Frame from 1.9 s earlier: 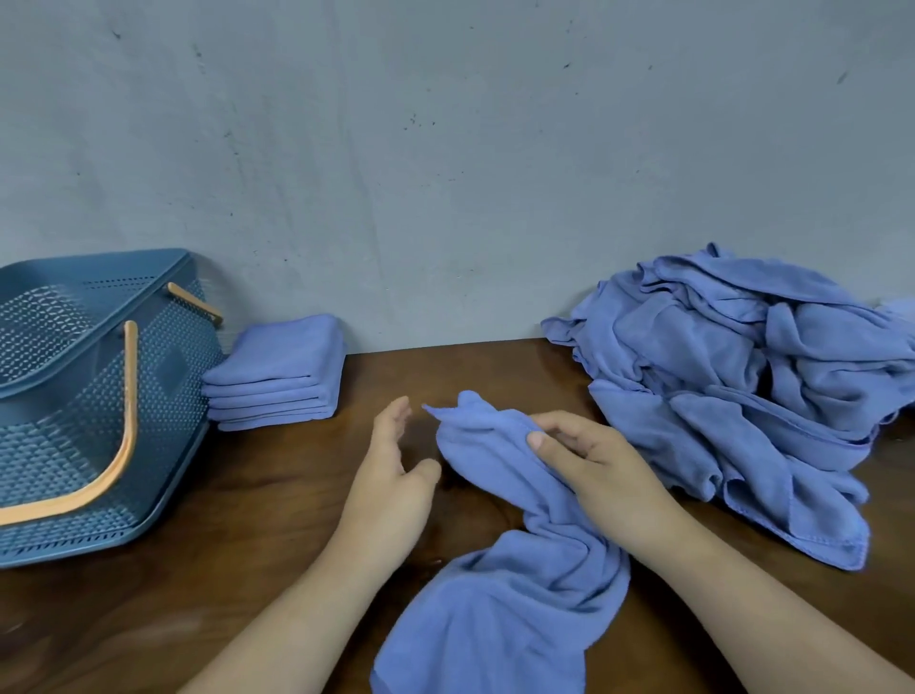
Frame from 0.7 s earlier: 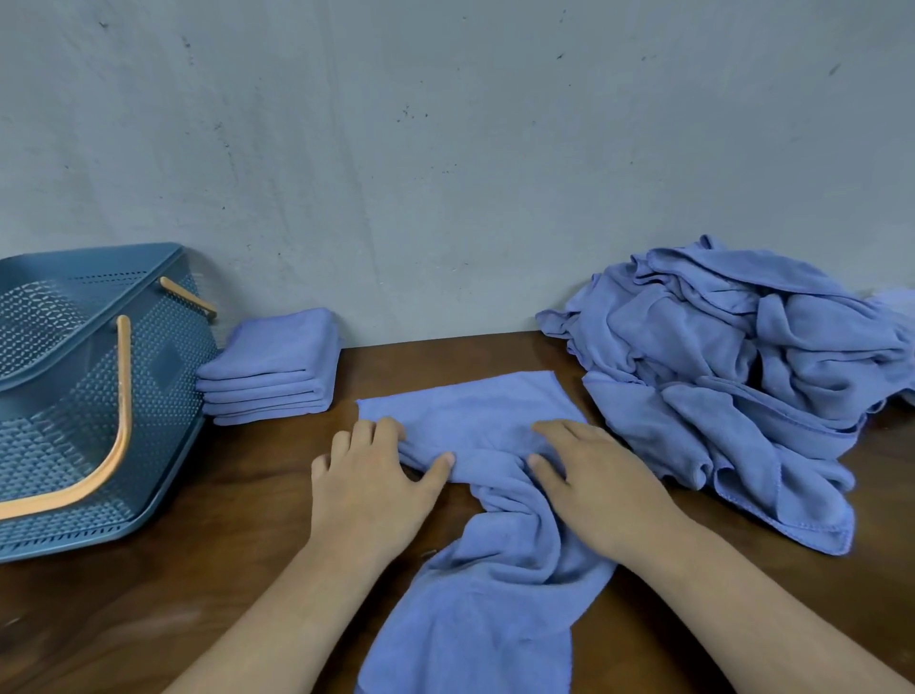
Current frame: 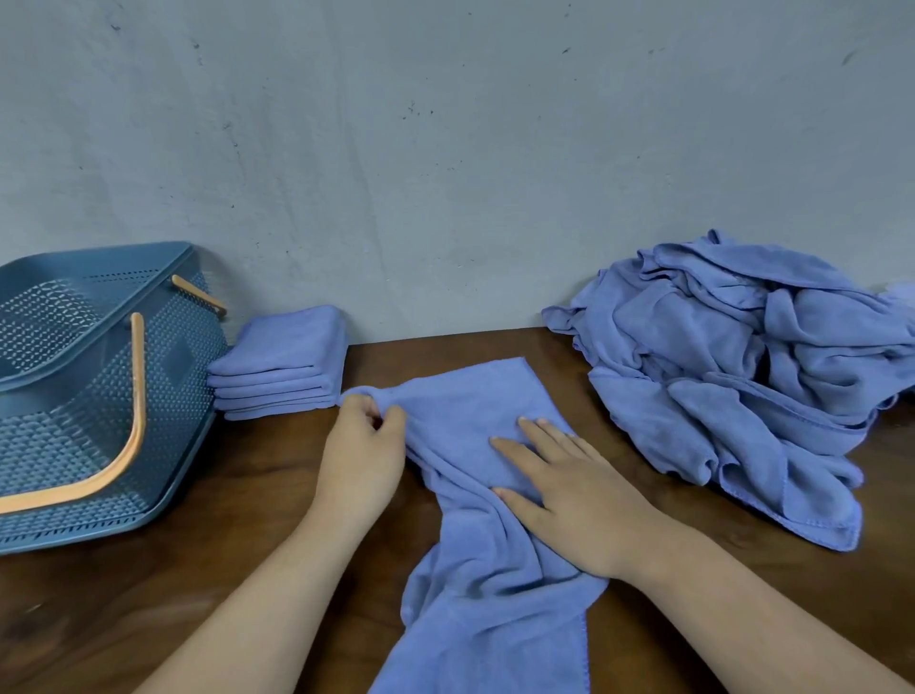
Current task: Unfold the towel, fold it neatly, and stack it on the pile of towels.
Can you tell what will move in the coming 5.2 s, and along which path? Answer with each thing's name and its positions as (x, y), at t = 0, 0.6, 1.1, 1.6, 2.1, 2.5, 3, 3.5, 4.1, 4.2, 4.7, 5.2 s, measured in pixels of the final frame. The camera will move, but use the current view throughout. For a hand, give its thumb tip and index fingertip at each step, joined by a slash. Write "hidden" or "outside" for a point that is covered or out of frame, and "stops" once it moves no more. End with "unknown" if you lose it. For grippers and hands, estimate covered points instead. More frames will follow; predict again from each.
blue microfiber towel: (486, 537) (480, 538) (487, 522) (478, 509) (496, 513) (496, 520) (493, 540) (487, 543) (490, 549) (487, 549) (483, 546) (477, 532)
left hand: (391, 411)/(382, 428) (355, 438)/(347, 415) (381, 415)/(375, 392) (396, 460)/(377, 506) (429, 559)/(420, 586) (318, 569)/(306, 596) outside (325, 690)/outside outside outside (342, 662)/outside outside
right hand: (503, 485)/(494, 428) (507, 495)/(515, 428) (499, 457)/(511, 400) (545, 447)/(539, 437) (564, 549)/(584, 558) (665, 552)/(664, 548) (656, 659)/(648, 663) (652, 682)/outside outside outside (612, 617)/(653, 664) (596, 604)/(619, 615)

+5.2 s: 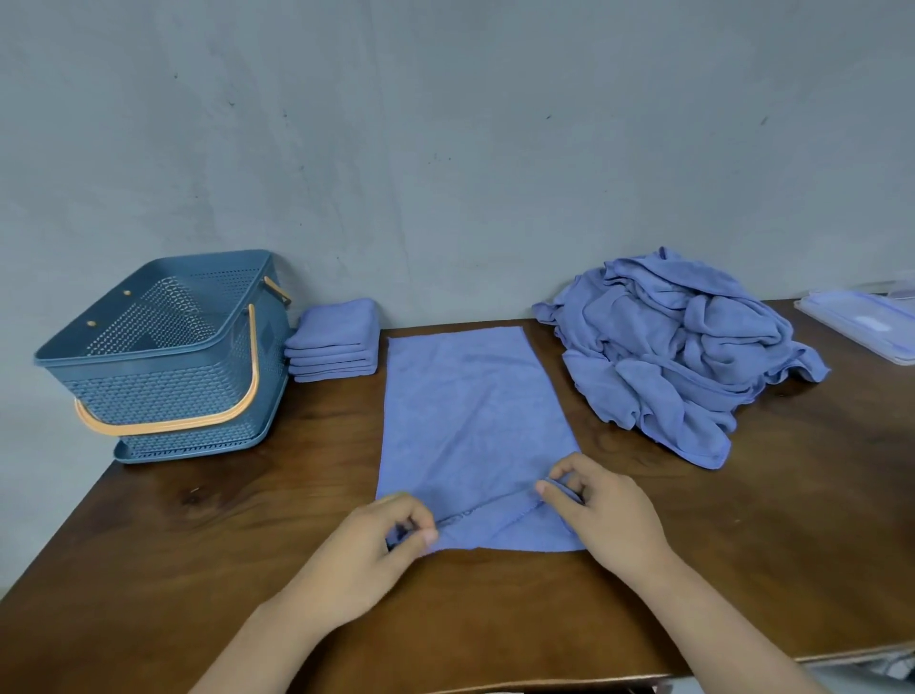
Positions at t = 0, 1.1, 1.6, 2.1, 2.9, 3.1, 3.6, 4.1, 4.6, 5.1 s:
blue microfiber towel: (472, 441) (475, 455) (468, 424) (473, 457) (478, 500) (477, 489) (481, 489) (477, 479) stops
left hand: (432, 529)/(433, 539) (359, 466)/(360, 502) (430, 404)/(428, 391) (466, 479)/(455, 427) (441, 424)/(439, 393) (432, 423)/(419, 387) (394, 435)/(403, 437) (396, 422)/(386, 426) (388, 415)/(385, 409) (394, 417)/(403, 406)
right hand: (541, 484)/(555, 490) (571, 459)/(562, 457) (501, 393)/(498, 363) (486, 469)/(486, 419) (487, 431)/(483, 398) (513, 416)/(513, 382) (548, 423)/(533, 419) (545, 406)/(543, 406) (547, 410)/(537, 414) (531, 411)/(517, 402)

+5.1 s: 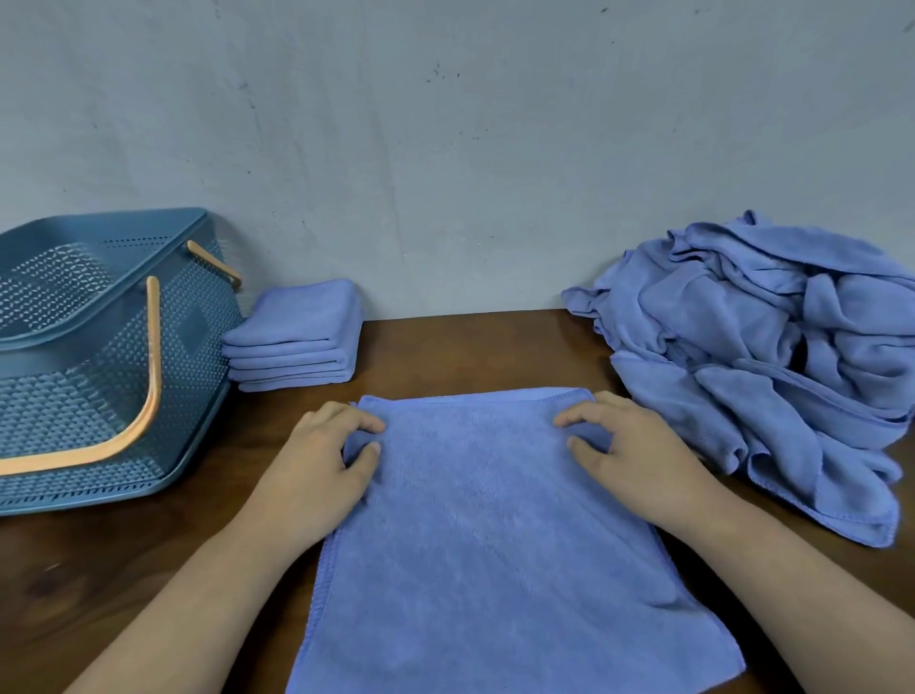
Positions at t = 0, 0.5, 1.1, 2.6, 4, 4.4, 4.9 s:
left hand: (373, 447)/(387, 431) (386, 453)/(389, 460) (372, 446)/(386, 444) (488, 511)/(480, 443) (453, 534)/(446, 481) (464, 581)/(435, 483) (449, 443)/(412, 392)
right hand: (576, 441)/(554, 427) (599, 414)/(568, 403) (593, 412)/(563, 387) (533, 483)/(514, 428) (513, 502)/(519, 432) (577, 598)/(580, 479) (533, 449)/(546, 389)

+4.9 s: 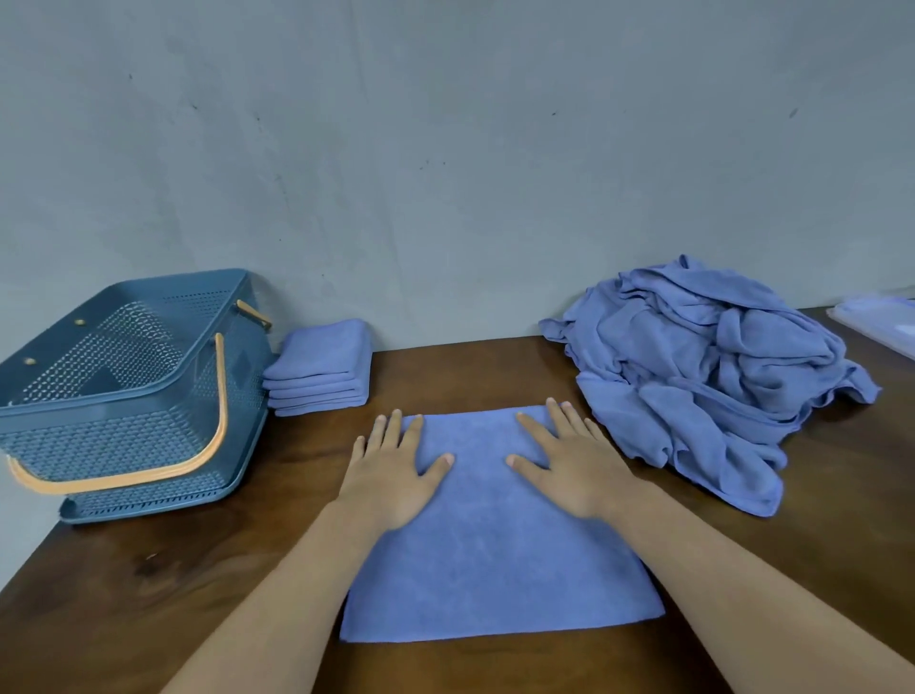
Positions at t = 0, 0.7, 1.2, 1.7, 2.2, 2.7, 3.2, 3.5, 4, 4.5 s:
blue microfiber towel: (490, 522) (488, 498) (488, 513) (491, 508) (486, 504) (490, 503) (494, 502) (491, 467) stops
left hand: (449, 451)/(418, 412) (484, 526)/(476, 472) (456, 593)/(443, 520) (523, 602)/(512, 610) (499, 594)/(500, 587) (379, 586)/(400, 575) (378, 560)/(389, 560) (384, 437)/(401, 439) (387, 445)/(391, 422) (391, 456)/(394, 439)
right hand: (512, 453)/(523, 407) (517, 525)/(517, 467) (571, 569)/(544, 534) (544, 617)/(529, 608) (551, 591)/(528, 574) (614, 566)/(597, 552) (625, 538)/(607, 524) (590, 415)/(575, 417) (580, 432)/(563, 424) (575, 439)/(563, 421)

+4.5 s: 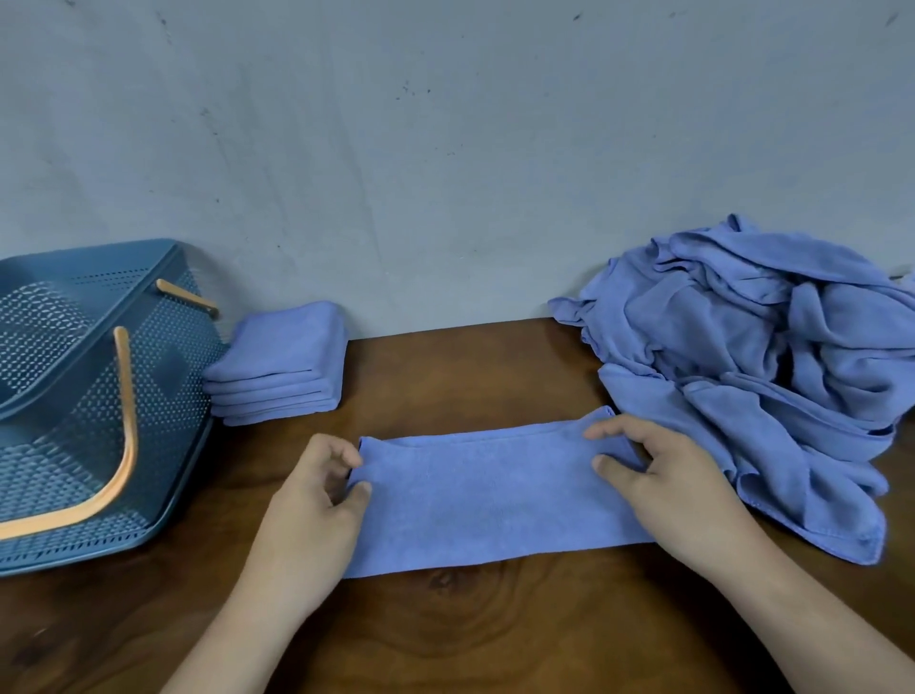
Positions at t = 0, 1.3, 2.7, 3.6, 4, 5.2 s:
blue microfiber towel: (489, 495) (482, 495) (501, 538) (491, 547) (506, 526) (440, 564)
left hand: (362, 486)/(364, 466) (479, 509)/(468, 450) (531, 580)/(532, 483) (535, 600)/(523, 489) (553, 575)/(539, 470) (358, 607)/(362, 493)
right hand: (604, 458)/(589, 437) (494, 498)/(493, 437) (566, 518)/(547, 456) (601, 504)/(583, 482) (598, 525)/(594, 424) (456, 494)/(434, 417)

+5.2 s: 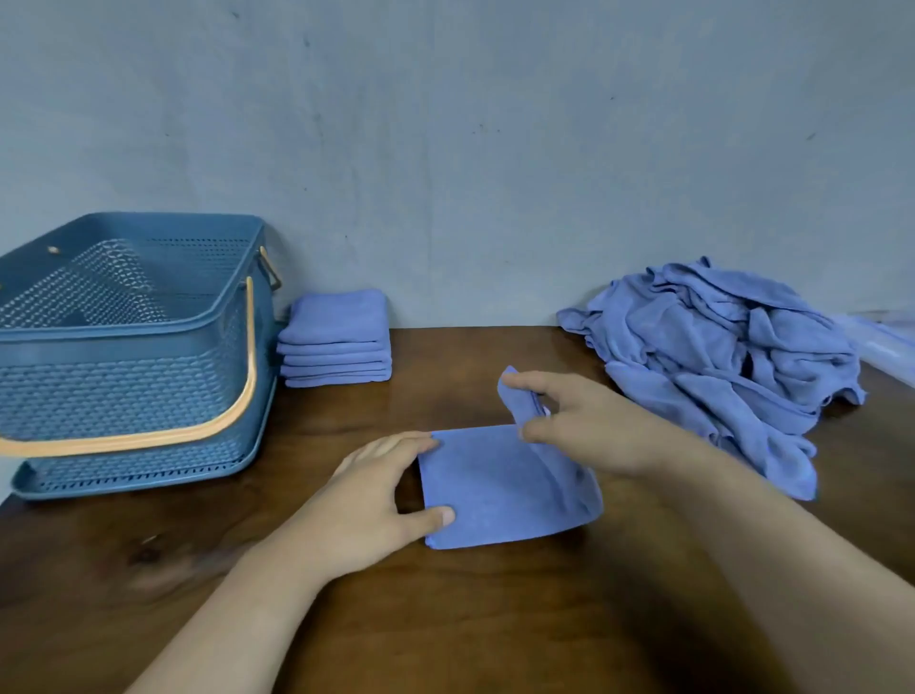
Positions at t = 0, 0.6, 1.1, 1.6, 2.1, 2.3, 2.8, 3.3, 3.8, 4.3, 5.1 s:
blue microfiber towel: (515, 479) (475, 479) (488, 476) (477, 480) (474, 482) (483, 480) (478, 480) (483, 479) (482, 466) (412, 372) (331, 304)
left hand: (451, 510)/(438, 432) (446, 515)/(414, 409) (445, 517)/(415, 398) (434, 504)/(421, 411) (453, 482)/(457, 431) (454, 484)/(449, 426) (438, 463)/(447, 416) (459, 478)/(431, 433) (451, 446)/(395, 392) (365, 398)/(342, 378) (349, 410)/(339, 391)
right hand: (528, 425)/(505, 371) (459, 464)/(446, 405) (512, 402)/(489, 384) (461, 480)/(464, 420) (464, 495)/(469, 416) (509, 460)/(496, 418) (487, 505)/(485, 419) (516, 436)/(520, 406) (499, 425)/(502, 386) (425, 329)/(397, 327) (360, 295)/(349, 287)

